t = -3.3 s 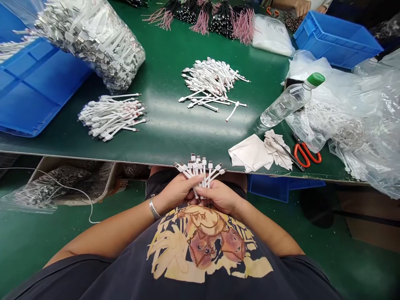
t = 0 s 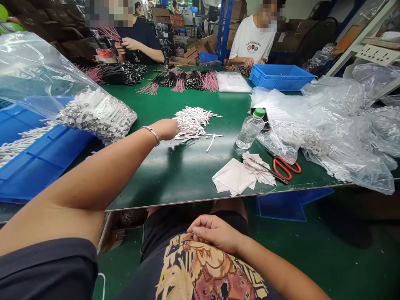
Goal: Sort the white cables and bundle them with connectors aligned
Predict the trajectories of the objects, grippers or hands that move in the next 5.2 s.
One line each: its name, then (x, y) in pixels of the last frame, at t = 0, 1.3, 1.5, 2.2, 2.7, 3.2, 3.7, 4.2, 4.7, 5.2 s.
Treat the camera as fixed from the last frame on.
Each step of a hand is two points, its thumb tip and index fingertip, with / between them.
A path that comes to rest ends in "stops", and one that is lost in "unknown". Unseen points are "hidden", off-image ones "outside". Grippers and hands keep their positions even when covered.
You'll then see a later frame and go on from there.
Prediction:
bundle of white cables: (181, 133) (176, 140) (185, 146) (185, 148) (183, 147) (179, 152) (184, 159) (185, 159) (182, 154) (175, 158)
left hand: (181, 133)/(176, 130) (187, 146)/(189, 146) (191, 148)/(191, 148) (193, 150)/(194, 154) (190, 145)/(193, 146) (188, 154)/(197, 158) (193, 163)/(200, 153) (195, 163)/(202, 153) (190, 154)/(199, 155) (186, 149)/(195, 155)
right hand: (193, 230)/(190, 234) (178, 153)/(184, 131) (178, 152)/(185, 132) (181, 148)/(178, 131) (194, 137)/(196, 123) (174, 176)/(168, 171) (178, 167)/(170, 163) (178, 167)/(169, 162) (178, 166)/(171, 160) (162, 175)/(165, 176)

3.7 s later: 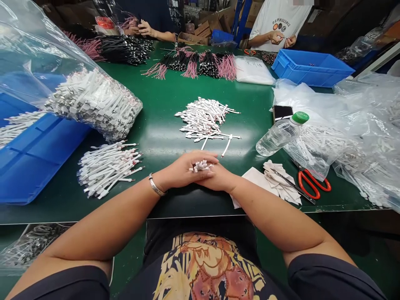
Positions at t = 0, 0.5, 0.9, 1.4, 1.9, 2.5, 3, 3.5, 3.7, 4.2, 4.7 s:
bundle of white cables: (200, 167) (200, 168) (198, 163) (194, 172) (205, 229) (207, 229) (208, 227) (206, 226) stops
single white cable: hidden hidden hidden hidden hidden (201, 244) (195, 243) (189, 228) hidden hidden hidden
left hand: (212, 176)/(220, 164) (214, 176)/(223, 164) (211, 168)/(221, 167) (211, 167)/(217, 169) (207, 218)/(207, 197) (188, 223)/(189, 221) (193, 222)/(194, 223) (200, 239)/(200, 233) (202, 234)/(201, 243) (201, 227)/(200, 238) (202, 228)/(202, 236)
right hand: (190, 176)/(181, 169) (190, 175)/(180, 167) (191, 175)/(182, 166) (176, 193)/(179, 191) (193, 259)/(195, 256) (197, 254)/(194, 253) (200, 247)/(187, 244) (194, 258)/(191, 249) (192, 259)/(190, 250) (196, 240)/(191, 237) (197, 241)/(191, 237)

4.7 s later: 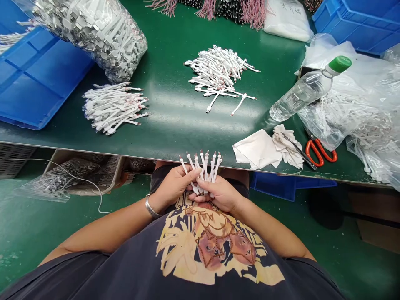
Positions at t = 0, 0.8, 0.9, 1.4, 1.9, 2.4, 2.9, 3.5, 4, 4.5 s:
bundle of white cables: (202, 170) (201, 171) (201, 171) (201, 172) (201, 171) (201, 170) (199, 171) (202, 175) (194, 163) (192, 163)
left hand: (202, 170)/(200, 179) (207, 172)/(206, 179) (207, 173)/(206, 180) (207, 173)/(208, 180) (208, 172)/(206, 182) (207, 173)/(207, 180) (209, 174)/(210, 178) (212, 177)/(219, 172) (205, 155)/(207, 156) (200, 151)/(204, 150)
right hand: (196, 180)/(190, 179) (197, 185)/(191, 183) (197, 185)/(191, 183) (195, 185)/(190, 181) (195, 184)/(190, 181) (197, 185)/(189, 182) (195, 189)/(190, 190) (195, 191)/(193, 197) (202, 183)/(195, 188) (210, 179)/(208, 188)

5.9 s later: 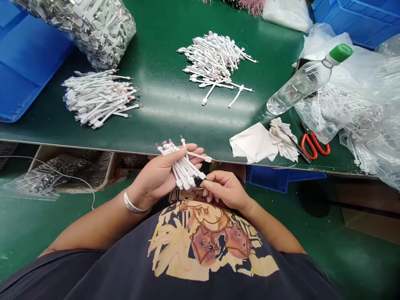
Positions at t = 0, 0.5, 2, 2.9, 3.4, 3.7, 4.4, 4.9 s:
bundle of white cables: (182, 165) (184, 166) (187, 165) (189, 162) (187, 161) (187, 162) (190, 158) (190, 159)
left hand: (186, 152)/(196, 147) (190, 155)/(199, 149) (193, 154)/(201, 148) (191, 150)/(200, 142) (189, 150)/(197, 142) (189, 151)/(197, 143) (192, 145)/(199, 135) (192, 147)/(199, 137)
right hand: (204, 183)/(203, 188) (211, 174)/(208, 178) (198, 178)/(196, 180) (199, 181)/(197, 183) (203, 177)/(202, 182) (207, 175)/(201, 180) (202, 179)/(199, 178) (210, 170)/(204, 184)

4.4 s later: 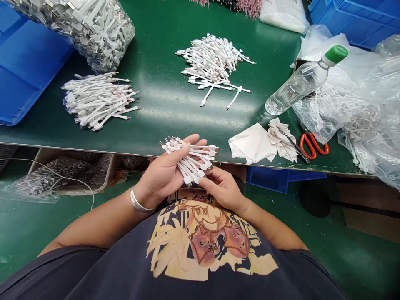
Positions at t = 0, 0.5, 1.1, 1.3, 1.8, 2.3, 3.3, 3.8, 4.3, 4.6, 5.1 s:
bundle of white cables: (189, 159) (189, 160) (189, 154) (188, 150) (188, 152) (189, 151) (191, 154) (190, 151) (191, 150) stops
left hand: (190, 147)/(198, 136) (191, 149)/(198, 138) (193, 145)/(198, 129) (191, 142)/(196, 129) (190, 144)/(196, 131) (192, 143)/(198, 128) (194, 144)/(202, 132) (192, 142)/(199, 130) (193, 140)/(201, 126) stops
right hand: (201, 180)/(198, 179) (209, 170)/(203, 185) (214, 162)/(204, 173) (208, 169)/(198, 177) (207, 168)/(201, 173) (201, 174)/(195, 174) (208, 165)/(208, 177) (204, 175)/(198, 178) (199, 180)/(195, 183) (200, 176)/(197, 183) (200, 175)/(197, 183)

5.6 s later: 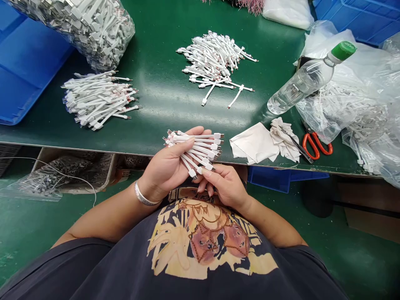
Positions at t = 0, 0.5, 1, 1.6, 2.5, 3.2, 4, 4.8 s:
bundle of white cables: (193, 150) (192, 148) (191, 148) (191, 148) (191, 150) (192, 149) (190, 146) (197, 160)
left hand: (195, 141)/(201, 125) (196, 140)/(203, 126) (192, 139)/(200, 126) (192, 140)/(200, 127) (191, 142)/(198, 127) (194, 141)/(201, 128) (200, 152)/(216, 137) (160, 167)/(167, 161)
right hand: (203, 171)/(196, 180) (201, 168)/(197, 176) (202, 169)/(195, 176) (200, 176)/(194, 174) (197, 174)/(194, 172) (199, 173)/(195, 182) (209, 163)/(185, 174) (189, 171)/(179, 172)

